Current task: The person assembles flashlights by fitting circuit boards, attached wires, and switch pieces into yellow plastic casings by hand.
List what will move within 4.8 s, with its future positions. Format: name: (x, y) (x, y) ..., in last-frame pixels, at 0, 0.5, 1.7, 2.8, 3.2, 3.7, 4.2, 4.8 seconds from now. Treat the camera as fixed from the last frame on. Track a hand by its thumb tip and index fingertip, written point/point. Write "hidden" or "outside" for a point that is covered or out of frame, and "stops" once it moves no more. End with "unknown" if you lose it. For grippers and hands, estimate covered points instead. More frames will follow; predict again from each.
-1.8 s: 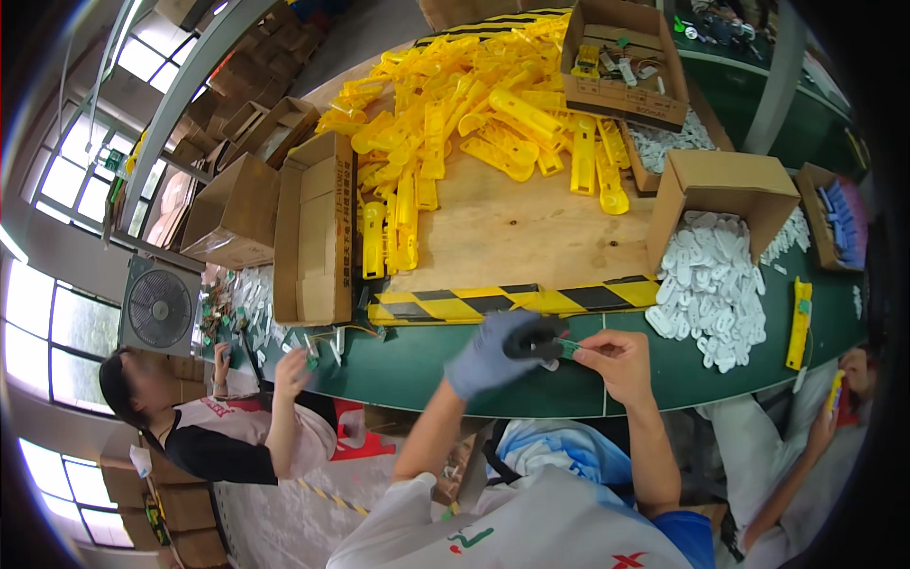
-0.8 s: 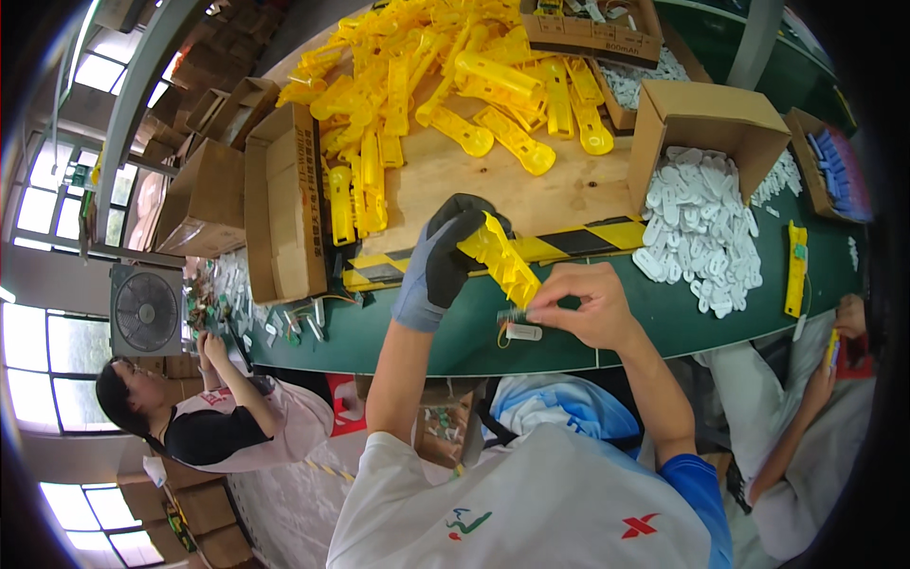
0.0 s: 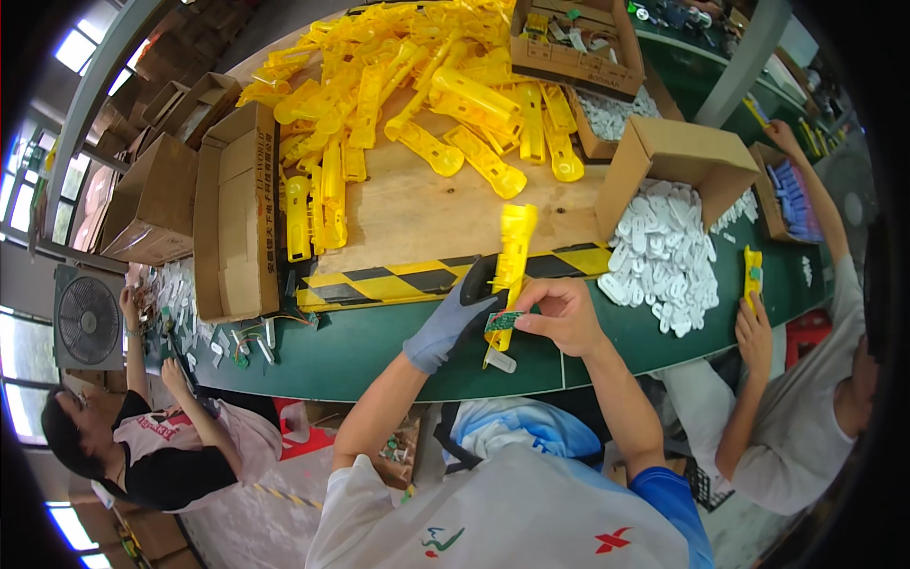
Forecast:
green circuit board with wires and battery: (502, 321) (500, 260) (500, 250) (487, 253) (489, 254) (491, 253) (495, 270) (509, 269)
yellow flashlight casing: (510, 270) (464, 243) (499, 268) (488, 276) (489, 275) (493, 276) (496, 292) (507, 292)
white plastic switch piece: hidden hidden hidden hidden hidden hidden (614, 288) (524, 271)
left hand: (506, 297)/(502, 259) (462, 235)/(479, 215) (476, 244)/(501, 241) (474, 257)/(489, 260) (474, 257)/(489, 261) (480, 259)/(485, 257) (498, 265)/(505, 272) (501, 272)/(490, 242)
right hand: (516, 325)/(516, 312) (511, 262)/(512, 256) (512, 249)/(512, 242) (498, 254)/(503, 257) (503, 258)/(505, 260) (504, 257)/(509, 263) (614, 294)/(618, 285) (524, 273)/(519, 257)

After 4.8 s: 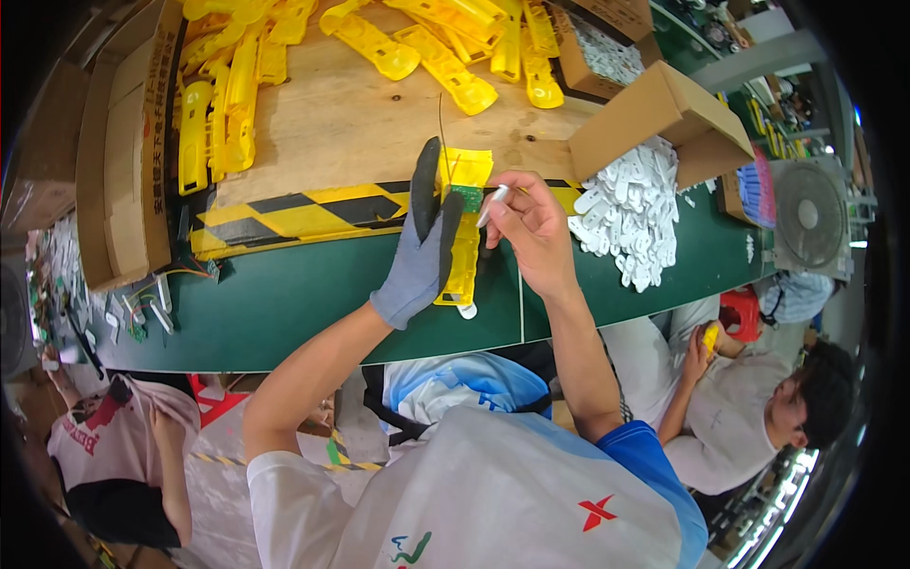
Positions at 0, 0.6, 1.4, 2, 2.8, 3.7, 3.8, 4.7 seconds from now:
green circuit board with wires and battery: (466, 199) (443, 193) (485, 199) (473, 205) (452, 215) (459, 257) (529, 252) (708, 245)
yellow flashlight casing: (462, 228) (442, 223) (480, 224) (445, 228) (441, 235) (445, 236) (453, 275) (702, 253)
white plastic switch piece: (492, 205) (498, 210) (464, 198) (470, 201) (480, 207) hidden hidden hidden
left hand: (460, 202)/(441, 164) (463, 200)/(451, 158) (440, 204)/(434, 171) (415, 209)/(401, 177) (463, 216)/(461, 200) (511, 265)/(481, 189) (503, 302)/(464, 211) (428, 326)/(424, 284)
right hand: (492, 207)/(486, 186) (484, 214)/(494, 186) (456, 217)/(459, 189) (441, 224)/(442, 198) (479, 223)/(479, 194) (486, 253)/(515, 184) (481, 277)/(500, 204) (708, 253)/(725, 255)

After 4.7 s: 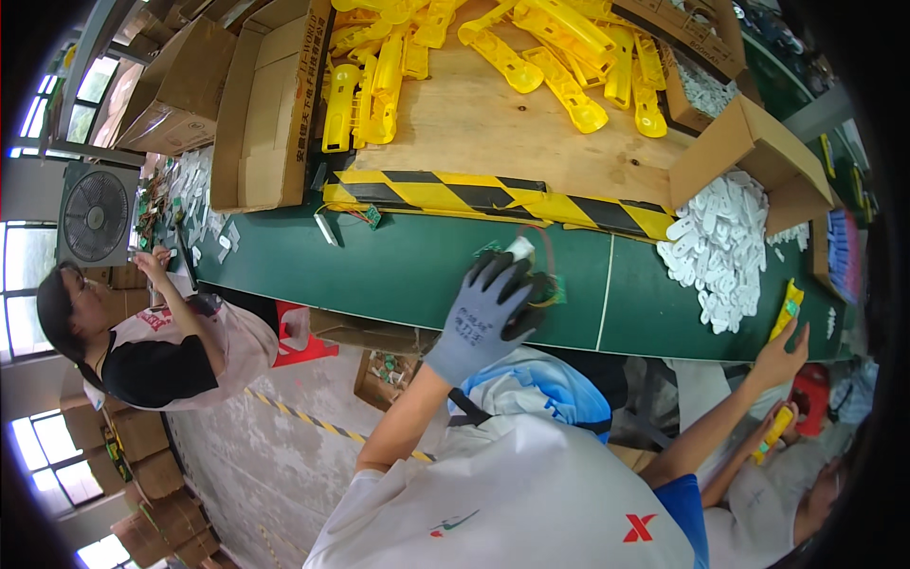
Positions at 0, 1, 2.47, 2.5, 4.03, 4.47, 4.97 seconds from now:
green circuit board with wires and battery: hidden (469, 218) (600, 160) (604, 159) (582, 181) (606, 160) (594, 176)
yellow flashlight casing: (486, 20) (486, 20) (486, 20) (486, 20) (486, 20) (488, 12) (565, 147)
green circuit board with wires and battery: hidden hidden (516, 241) (529, 213) hidden (608, 227) (608, 227)
green circuit board with wires and battery: (553, 290) (511, 259) (597, 321) stops
left hand: (523, 315)/(529, 274) (411, 231)/(400, 212) (503, 315)/(500, 289) (504, 301)/(502, 273) (557, 192)/(559, 174) (465, 29)/(460, 10) (536, 88)/(547, 81)
right hand: (792, 316)/(808, 323) (485, 215)/(477, 203) (615, 166)/(607, 152) (618, 166)/(610, 152) (604, 189)/(603, 175) (618, 172)/(624, 162) (607, 185)/(608, 174)

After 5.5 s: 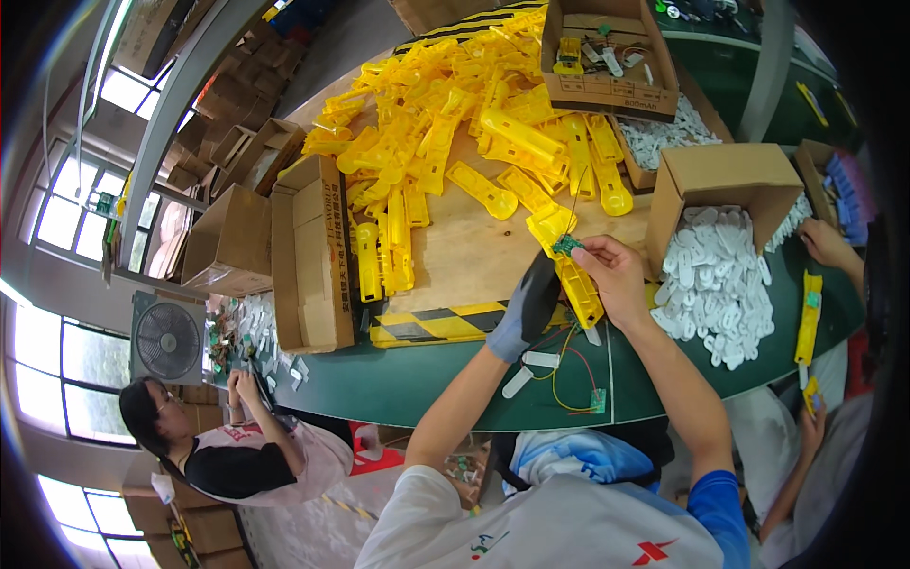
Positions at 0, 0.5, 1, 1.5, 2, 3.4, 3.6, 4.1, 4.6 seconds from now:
green circuit board with wires and battery: (566, 246) (567, 301) (564, 258) (564, 256) (550, 257) (546, 265) (542, 266) (521, 250) (526, 252)
yellow flashlight casing: (564, 265) (543, 258) (564, 268) (563, 271) (555, 277) (549, 285) (545, 282) (520, 263) (521, 260)
white plastic switch piece: hidden hidden hidden hidden hidden (698, 262) (703, 259) (535, 247) (540, 246)
left hand: (555, 267)/(565, 245) (524, 252)/(537, 227) (546, 263)/(562, 246) (548, 261)/(561, 245) (545, 264)/(558, 262) (535, 264)/(556, 266) (526, 264)/(550, 254) (516, 257)/(514, 231) (515, 257)/(516, 233)
right hand: (573, 258)/(572, 252) (583, 304)/(584, 285) (578, 260)/(577, 249) (580, 260)/(579, 248) (565, 259)/(570, 254) (686, 261)/(698, 252) (697, 260)/(705, 251) (541, 254)/(541, 246) (548, 252)/(549, 244)

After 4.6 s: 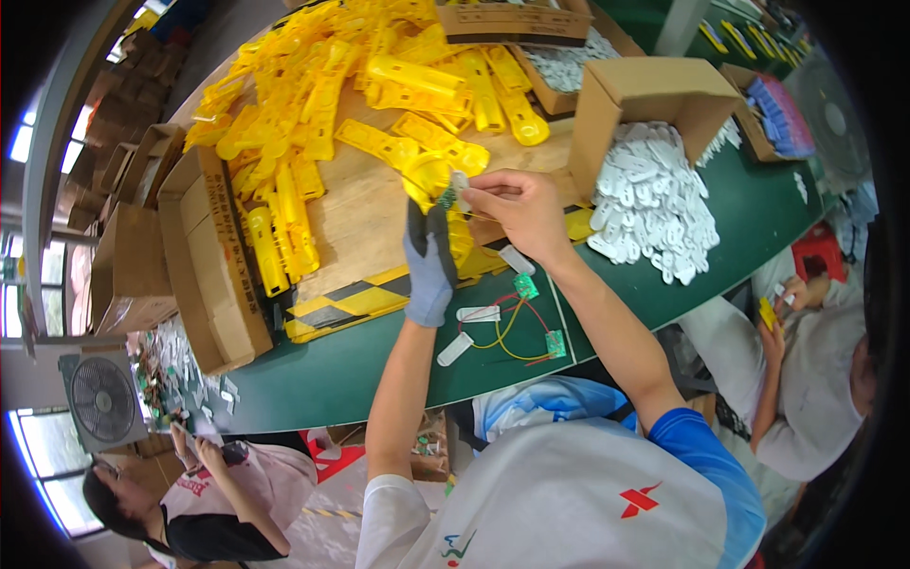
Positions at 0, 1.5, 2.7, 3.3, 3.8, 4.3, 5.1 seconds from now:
green circuit board with wires and battery: (446, 198) (448, 206) (778, 220) (750, 203) stops
yellow flashlight casing: (442, 208) (445, 219) (775, 222) (749, 221) stops
green circuit board with wires and battery: (526, 286) (526, 286) (526, 286) (528, 284) (502, 259) (482, 226) (482, 192)
left hand: (434, 206)/(430, 181) (448, 216)/(441, 195) (430, 355)/(414, 318) (464, 365)/(451, 342) (464, 322)/(444, 285) (468, 248)/(468, 213) (467, 197)/(464, 179)
right hand: (471, 194)/(470, 186) (468, 218)/(457, 188) (760, 221)/(778, 214) (541, 292)/(551, 270) (523, 259)/(523, 246) (499, 238)/(495, 216) (501, 192)/(499, 182)

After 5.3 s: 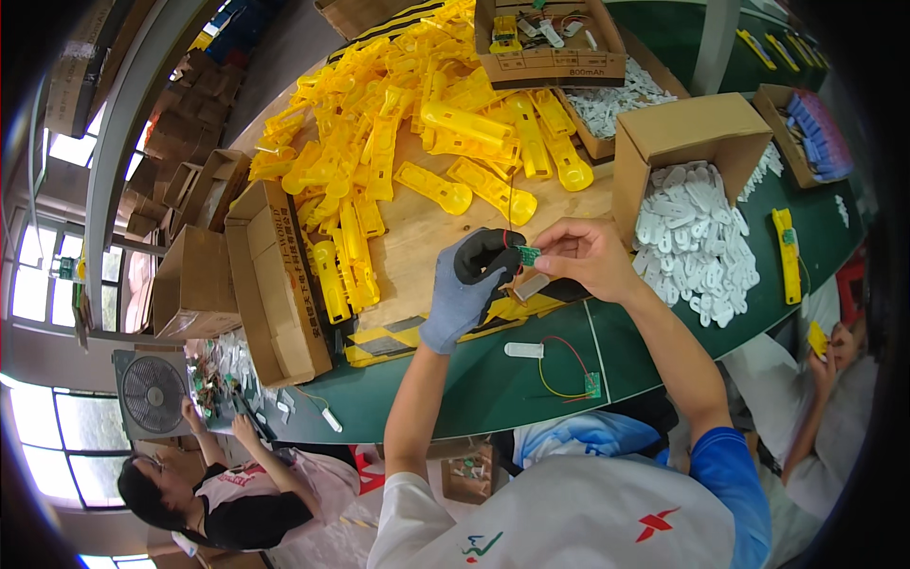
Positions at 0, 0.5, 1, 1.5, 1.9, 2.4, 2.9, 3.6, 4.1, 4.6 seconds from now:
green circuit board with wires and battery: (529, 256) (531, 261) (539, 257) (516, 277) (525, 249) (518, 250) (522, 257) (509, 269) (505, 268) (502, 274)
yellow flashlight casing: (432, 188) (432, 188) (432, 188) (406, 208) (514, 258) (516, 263) (516, 269) (511, 289) stops
left hand: (513, 257)/(514, 241) (521, 274)/(520, 256) (449, 207)/(449, 175) (441, 216)/(431, 205) (478, 248)/(507, 229) (499, 275)/(509, 245) (501, 278)/(512, 250) (497, 274)/(499, 271) (496, 274)/(498, 276) (515, 277)/(504, 269)
right hand: (541, 262)/(539, 248) (542, 265)/(542, 257) (554, 260)/(553, 248) (532, 280)/(531, 270) (535, 253)/(534, 247) (533, 254)/(534, 251) (536, 257)/(539, 255) (523, 266)/(526, 264) (523, 269)/(528, 275) (524, 276)/(530, 281)

